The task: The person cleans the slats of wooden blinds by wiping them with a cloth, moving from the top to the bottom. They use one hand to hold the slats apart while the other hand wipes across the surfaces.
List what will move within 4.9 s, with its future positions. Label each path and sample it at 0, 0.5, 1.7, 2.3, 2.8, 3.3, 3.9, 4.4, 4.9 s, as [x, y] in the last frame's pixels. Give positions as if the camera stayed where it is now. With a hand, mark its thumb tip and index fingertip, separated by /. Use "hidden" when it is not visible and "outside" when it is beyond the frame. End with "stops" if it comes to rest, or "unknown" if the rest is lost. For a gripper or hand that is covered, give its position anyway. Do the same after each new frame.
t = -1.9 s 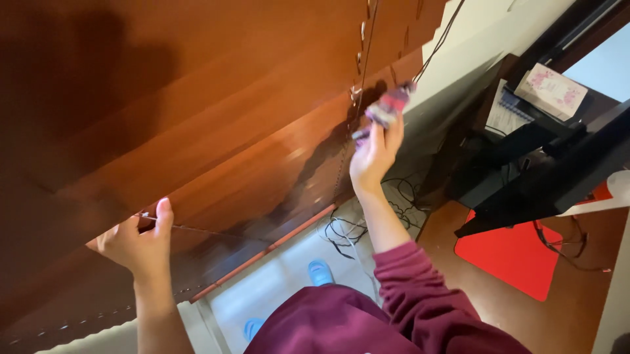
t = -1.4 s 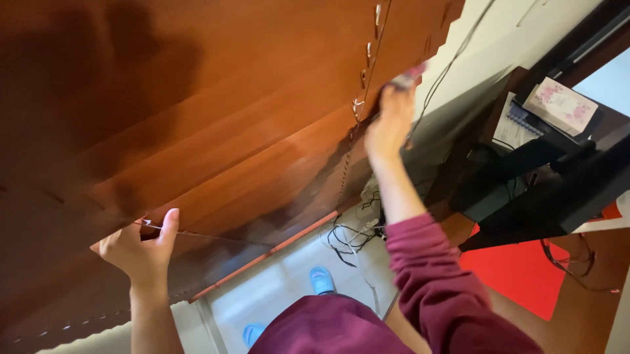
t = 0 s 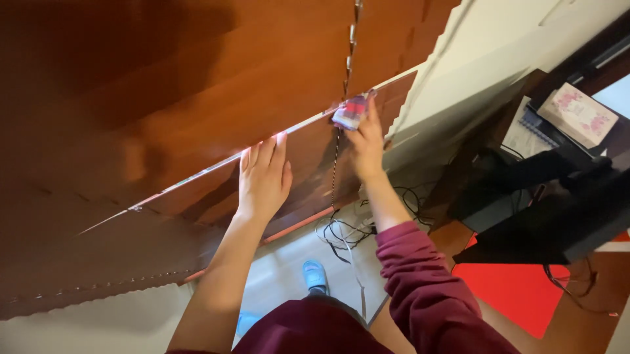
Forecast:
pink and purple striped cloth: [351, 111] [403, 87] [310, 143] [304, 145] [326, 123] [328, 124] [330, 125] [285, 150] [287, 159]
brown wooden blinds: [202, 148] [205, 138] [200, 139] [196, 146] [198, 142] [178, 153] [138, 174] [140, 188] [137, 191]
left hand: [287, 162]/[281, 132] [287, 161]/[285, 127] [289, 169]/[289, 143] [282, 172]/[284, 140] [280, 171]/[277, 138] [258, 185]/[255, 162] [142, 264]/[135, 242] [113, 242]/[113, 245] [106, 245]/[110, 246]
right hand: [345, 127]/[339, 114] [380, 105]/[380, 92] [305, 166]/[301, 150] [305, 170]/[295, 151] [319, 156]/[317, 127] [330, 135]/[325, 110] [335, 129]/[329, 105] [272, 161]/[280, 139] [276, 175]/[275, 154]

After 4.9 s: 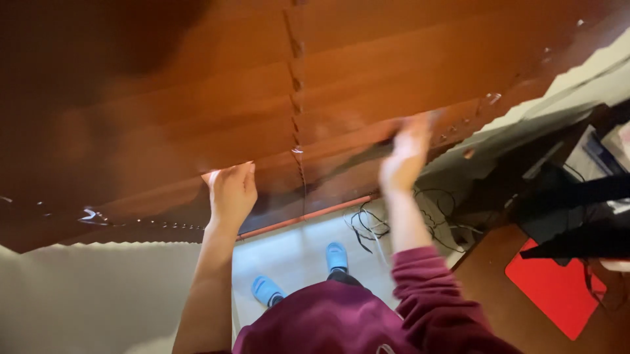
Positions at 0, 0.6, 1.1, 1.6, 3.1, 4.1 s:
pink and purple striped cloth: [418, 120] [327, 155] [279, 164] [294, 160] [196, 183] [230, 159]
brown wooden blinds: [285, 123] [290, 131] [270, 135] [266, 132] [223, 127] [193, 134]
left hand: [252, 164]/[253, 167] [267, 171]/[270, 159] [260, 179]/[267, 167] [267, 175]/[271, 156] [46, 221]/[52, 208] [41, 207]/[61, 223]
right hand: [402, 134]/[408, 114] [329, 195]/[320, 166] [281, 183]/[280, 168] [286, 170]/[285, 152] [165, 200]/[133, 182] [227, 169]/[227, 145]

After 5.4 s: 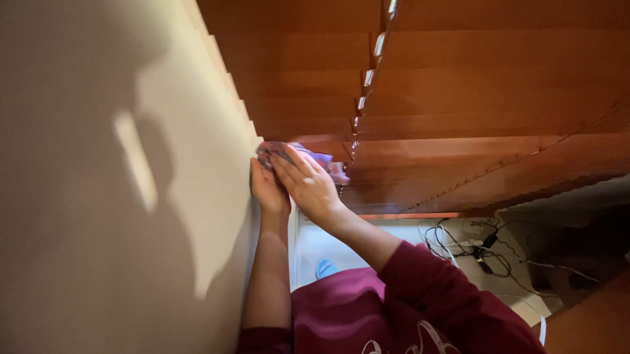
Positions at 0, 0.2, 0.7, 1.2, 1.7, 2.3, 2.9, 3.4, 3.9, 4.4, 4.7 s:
pink and purple striped cloth: [305, 159] [324, 155] [330, 149] [325, 173] [390, 210] [371, 196] [417, 208] [465, 213] [439, 220] [422, 225] [443, 222]
brown wooden blinds: [433, 108] [433, 109] [436, 110] [439, 110] [424, 113] [427, 109] [447, 113] stops
left hand: [254, 162]/[269, 145] [251, 157]/[276, 142] [254, 157]/[269, 138] [261, 157]/[272, 140] [282, 164]/[268, 149] [291, 169]/[272, 154] [364, 206]/[364, 187] [377, 211]/[381, 206] [399, 209]/[420, 205] [396, 222]/[381, 203] [361, 217]/[352, 204]
right hand: [289, 180]/[278, 158] [328, 187]/[325, 158] [309, 167]/[312, 138] [307, 195]/[292, 177] [412, 196]/[392, 187] [377, 191]/[374, 174] [450, 204]/[438, 179] [558, 213]/[484, 181] [498, 235]/[476, 189] [463, 219]/[428, 206] [470, 213]/[442, 203]

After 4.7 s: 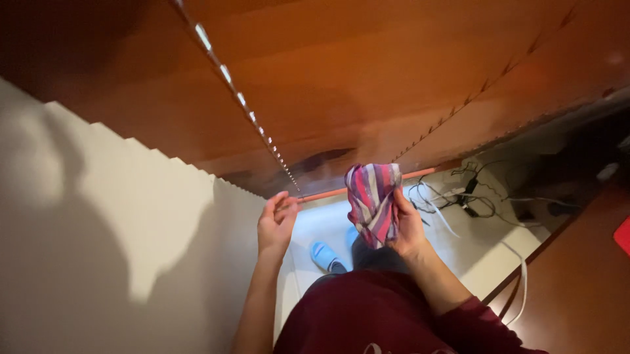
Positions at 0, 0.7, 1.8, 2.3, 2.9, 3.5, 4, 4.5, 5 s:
pink and purple striped cloth: [374, 202] [372, 191] [263, 161] [357, 121] outside outside outside outside outside
brown wooden blinds: [340, 88] [340, 88] [340, 88] [340, 88] [334, 3] outside outside outside [286, 7]
left hand: [293, 208]/[285, 196] [181, 210]/[195, 192] [85, 222]/[48, 212] [128, 52]/[91, 5] outside outside outside outside outside
right hand: [398, 189]/[372, 182] [392, 186]/[373, 177] [291, 149]/[269, 137] [402, 115]/[371, 97] [353, 11]/outside outside [233, 22]/outside outside [177, 10]/outside

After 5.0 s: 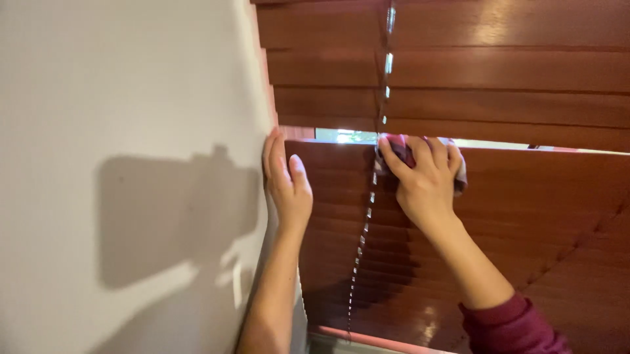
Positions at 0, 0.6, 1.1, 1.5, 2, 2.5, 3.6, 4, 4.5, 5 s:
pink and purple striped cloth: [418, 160] [387, 205] [359, 161] [301, 175] [356, 120] [302, 187] outside outside outside outside
brown wooden blinds: [463, 177] [460, 187] [453, 194] [455, 186] [459, 193] [473, 197] [543, 203] [547, 193] [571, 192] outside
left hand: [296, 154]/[289, 133] [272, 138]/[277, 131] [277, 149]/[289, 164] [239, 154]/[285, 139] [249, 146]/[275, 130] [250, 149]/[291, 140] [598, 246]/[607, 198] outside [604, 223]/[592, 215] [550, 203]/[543, 201]
right hand: [407, 167]/[382, 142] [379, 222]/[370, 209] [360, 182]/[354, 147] [290, 194]/[277, 173] [347, 157]/[338, 133] [307, 212]/[287, 194] outside [610, 243]/outside outside outside

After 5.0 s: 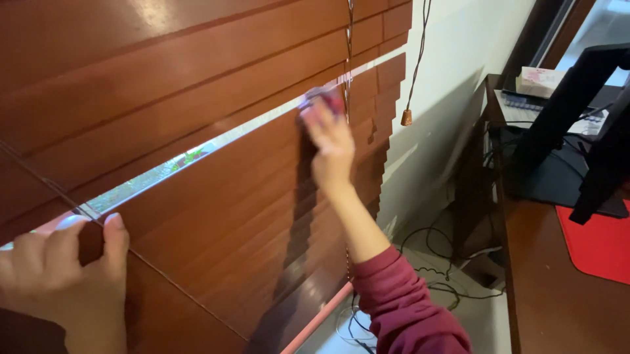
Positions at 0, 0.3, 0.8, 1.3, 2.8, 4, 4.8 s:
pink and purple striped cloth: [323, 104] [362, 118] [386, 75] [348, 106] [387, 82] [347, 97] [350, 102]
brown wooden blinds: [192, 172] [193, 173] [201, 160] [204, 145] [199, 163] [151, 212] [150, 230]
left hand: [102, 237]/[85, 244] [110, 235]/[82, 239] [124, 240]/[75, 237] [144, 239]/[80, 235] [141, 227]/[66, 236] [101, 271]/[65, 256] [129, 254]/[116, 246]
right hand: [323, 133]/[303, 111] [365, 140]/[360, 115] [386, 99]/[385, 68] [351, 144]/[341, 120] [382, 107]/[383, 76] [341, 123]/[334, 98] [341, 121]/[337, 111]

